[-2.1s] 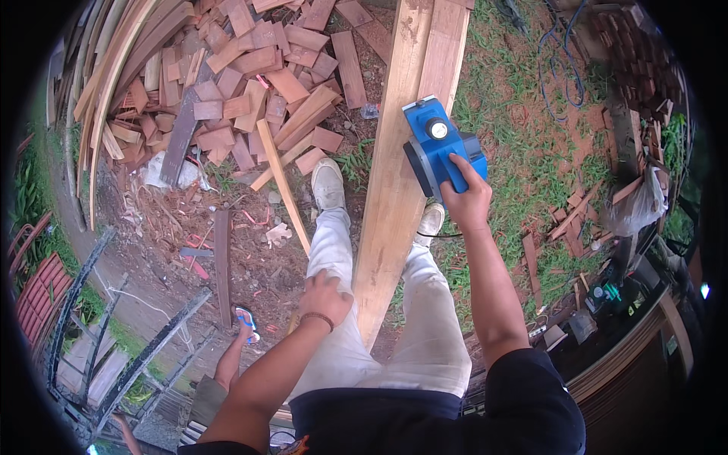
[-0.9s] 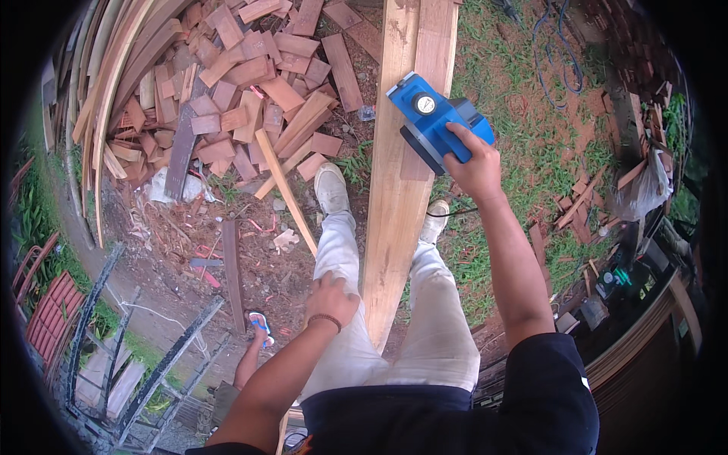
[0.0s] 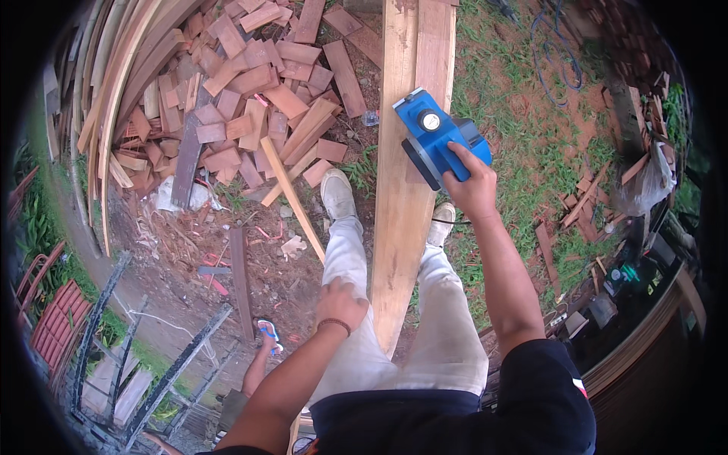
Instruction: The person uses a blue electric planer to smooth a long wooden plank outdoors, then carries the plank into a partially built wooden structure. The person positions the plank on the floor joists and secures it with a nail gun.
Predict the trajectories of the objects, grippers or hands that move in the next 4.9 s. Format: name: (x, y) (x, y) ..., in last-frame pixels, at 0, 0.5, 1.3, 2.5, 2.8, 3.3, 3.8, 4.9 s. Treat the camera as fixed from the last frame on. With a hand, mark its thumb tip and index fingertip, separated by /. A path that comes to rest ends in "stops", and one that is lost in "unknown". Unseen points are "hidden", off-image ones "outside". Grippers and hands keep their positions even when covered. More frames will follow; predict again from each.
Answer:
blue electric planer: (441, 141) (424, 68) (435, 96) (531, 286) (527, 281) (517, 275) (504, 271) (496, 263)
short reddish wooden board: (432, 75) (432, 75) (432, 75) (424, 103) (468, 111) (484, 110) (476, 102) (414, 78)
left hand: (361, 298)/(350, 284) (362, 299)/(351, 285) (358, 298)/(349, 285) (430, 172)/(396, 158) (451, 167)/(445, 152) (475, 177)/(476, 136) (490, 165)/(478, 125) (380, 123)/(362, 111)
right hand: (451, 168)/(450, 141) (437, 77)/(436, 51) (443, 113)/(452, 91) (534, 296)/(541, 289) (529, 295)/(536, 284) (522, 288)/(533, 274) (508, 284)/(519, 269) (499, 279)/(511, 262)

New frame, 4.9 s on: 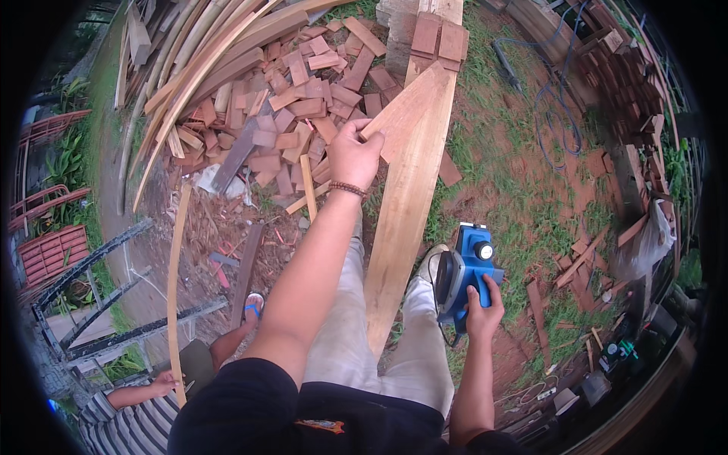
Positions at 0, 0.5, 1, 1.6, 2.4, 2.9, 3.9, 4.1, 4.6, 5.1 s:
blue electric planer: (469, 275) (470, 267) (458, 261) (474, 275) (461, 270) (469, 261) (420, 235) (412, 233) (417, 212) (421, 194)
short reddish wooden board: (407, 109) (411, 171) (413, 166) (373, 106) (407, 135) (417, 132) (428, 137) stops
left hand: (383, 133)/(374, 127) (393, 234)/(390, 234) (391, 227)/(387, 224) (354, 65)/(341, 58) (429, 154)/(414, 123) (435, 146)/(428, 119) (343, 284)/(338, 272) (337, 290)/(333, 279) (340, 272)/(333, 266) (344, 258)/(338, 253)
right hand: (471, 289)/(483, 276) (472, 282)/(485, 271) (459, 278)/(471, 267) (473, 290)/(486, 281) (459, 286)/(470, 279) (463, 278)/(476, 270) (412, 255)/(423, 242) (404, 253)/(414, 241) (407, 234)/(418, 220) (410, 217)/(421, 204)

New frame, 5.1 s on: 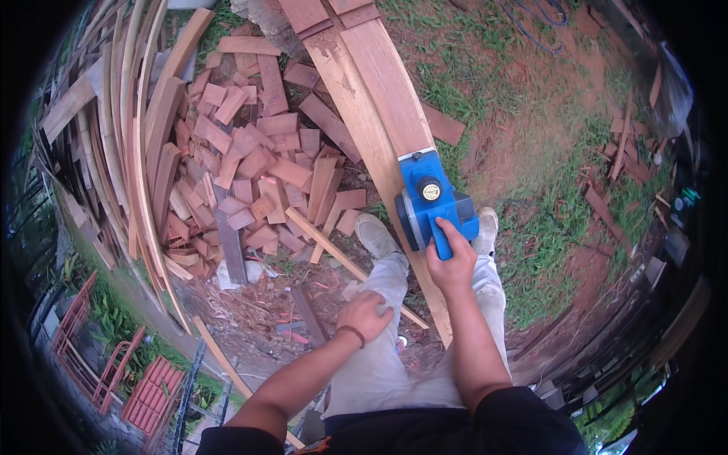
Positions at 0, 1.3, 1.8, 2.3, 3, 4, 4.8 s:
blue electric planer: (432, 207) (404, 107) (445, 250) (433, 204) (410, 133) (545, 231) (549, 230)
short reddish wooden board: (390, 100) (390, 100) (390, 100) (390, 100) (390, 100) (378, 114) (339, 102)
left hand: (390, 309)/(381, 304) (398, 318)/(388, 314) (402, 330)/(392, 325) (390, 310)/(381, 305) (393, 307)/(383, 303) (436, 199)/(394, 184) (410, 209)/(438, 172)
right hand: (435, 241)/(439, 220) (406, 117)/(409, 90) (443, 278)/(448, 259) (431, 239)/(435, 216) (409, 164)/(415, 136) (552, 243)/(562, 228) (555, 239)/(562, 227)

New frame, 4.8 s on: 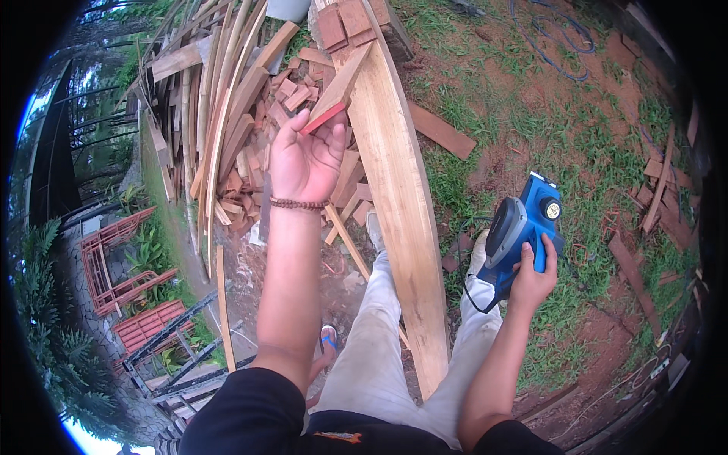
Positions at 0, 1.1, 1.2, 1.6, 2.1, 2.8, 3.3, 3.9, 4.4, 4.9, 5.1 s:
blue electric planer: (522, 233) (476, 207) (477, 212) (452, 228) (435, 241) (420, 232) (411, 190) (395, 140) (380, 97) (379, 128) (405, 231)
short reddish wooden board: (339, 91) (357, 88) (377, 114) (403, 130) (397, 120) (397, 120) (392, 105) (387, 92) (379, 69) stops
left hand: (300, 113)/(326, 101) (320, 122)/(346, 111) (362, 165)/(372, 157) (405, 203)/(402, 203) (409, 133)/(379, 106) (360, 83)/(370, 61) (355, 89)/(371, 66) (351, 86)/(374, 69) (313, 158)/(319, 136) (346, 319)/(351, 303) (348, 318)/(351, 306)
right hand: (527, 243)/(541, 234) (481, 217)/(495, 201) (479, 223)/(494, 206) (444, 257)/(461, 236) (423, 271)/(439, 252) (407, 267)/(415, 246) (394, 224)/(401, 201) (377, 171)/(385, 147) (361, 116)/(370, 97) (356, 149)/(366, 130) (385, 255)/(396, 233)

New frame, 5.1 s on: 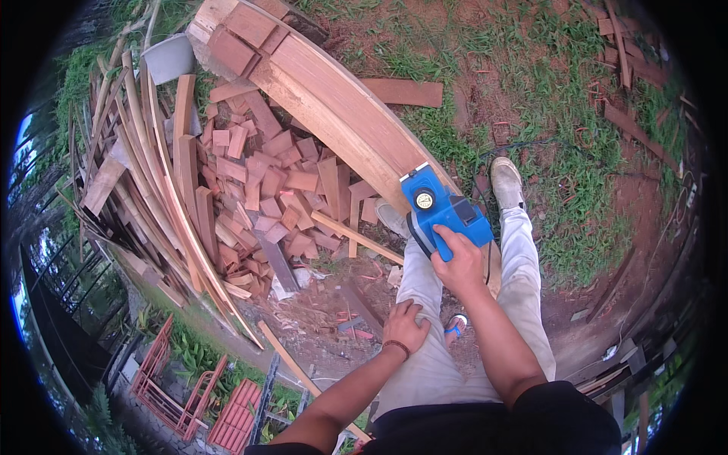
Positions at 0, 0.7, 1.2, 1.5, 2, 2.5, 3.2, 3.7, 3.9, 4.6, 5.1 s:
blue electric planer: (440, 215) (412, 170) (359, 113) (331, 88) (384, 88) (595, 185) (566, 182) (518, 186) (475, 208) (441, 206) (422, 178)
short reddish wooden board: (355, 108) (355, 108) (355, 108) (355, 108) (355, 108) (348, 108) (331, 125) (346, 107) (352, 111) (336, 104) (324, 91)
left hand: (424, 321)/(420, 307) (423, 317)/(417, 304) (420, 312)/(414, 299) (423, 312)/(416, 300) (428, 279)/(416, 270) (399, 140)/(354, 145) (351, 150)/(350, 143) (388, 123)/(348, 137) (335, 108)/(302, 89) (311, 105)/(302, 73) (309, 108)/(305, 74)
right hand: (434, 249)/(433, 223) (415, 212)/(410, 185) (358, 145)/(356, 118) (326, 111)/(325, 87) (378, 95)/(386, 69) (599, 194)/(605, 176) (575, 198)/(579, 178) (517, 219)/(522, 193) (477, 245)/(477, 220) (448, 247)/(442, 223) (427, 220)/(421, 195)

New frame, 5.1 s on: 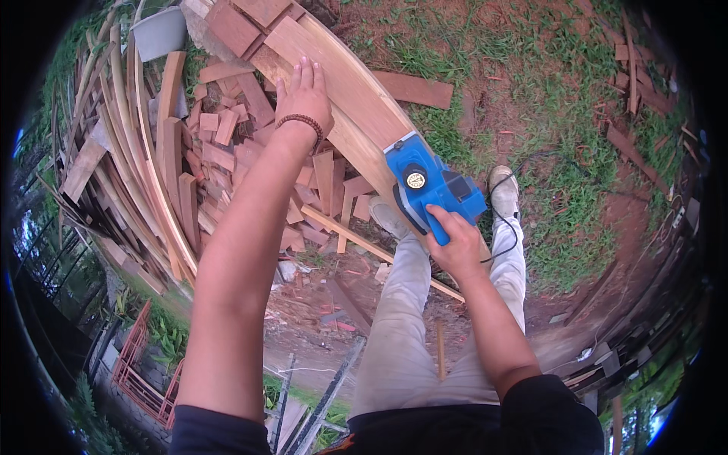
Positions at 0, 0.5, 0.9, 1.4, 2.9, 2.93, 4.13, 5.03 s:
blue electric planer: (431, 189) (415, 165) (394, 140) (350, 96) (579, 211) (578, 209) (563, 216) (505, 221)
short reddish wooden board: (347, 91) (337, 79) (275, 57) (275, 57) (370, 151) (372, 148) (383, 194) (365, 111)
left hand: (314, 101)/(312, 63) (315, 101)/(313, 65) (286, 125)/(275, 88) (361, 300)/(354, 275) (360, 142)/(354, 136) (363, 139)/(355, 135) (386, 153)/(386, 151) (375, 93)/(327, 79)
right hand: (432, 231)/(429, 207) (414, 211)/(411, 184) (392, 185)/(390, 154) (350, 126)/(344, 97) (585, 227)/(591, 208) (583, 226)/(589, 207) (570, 235)/(578, 213) (506, 254)/(513, 231)

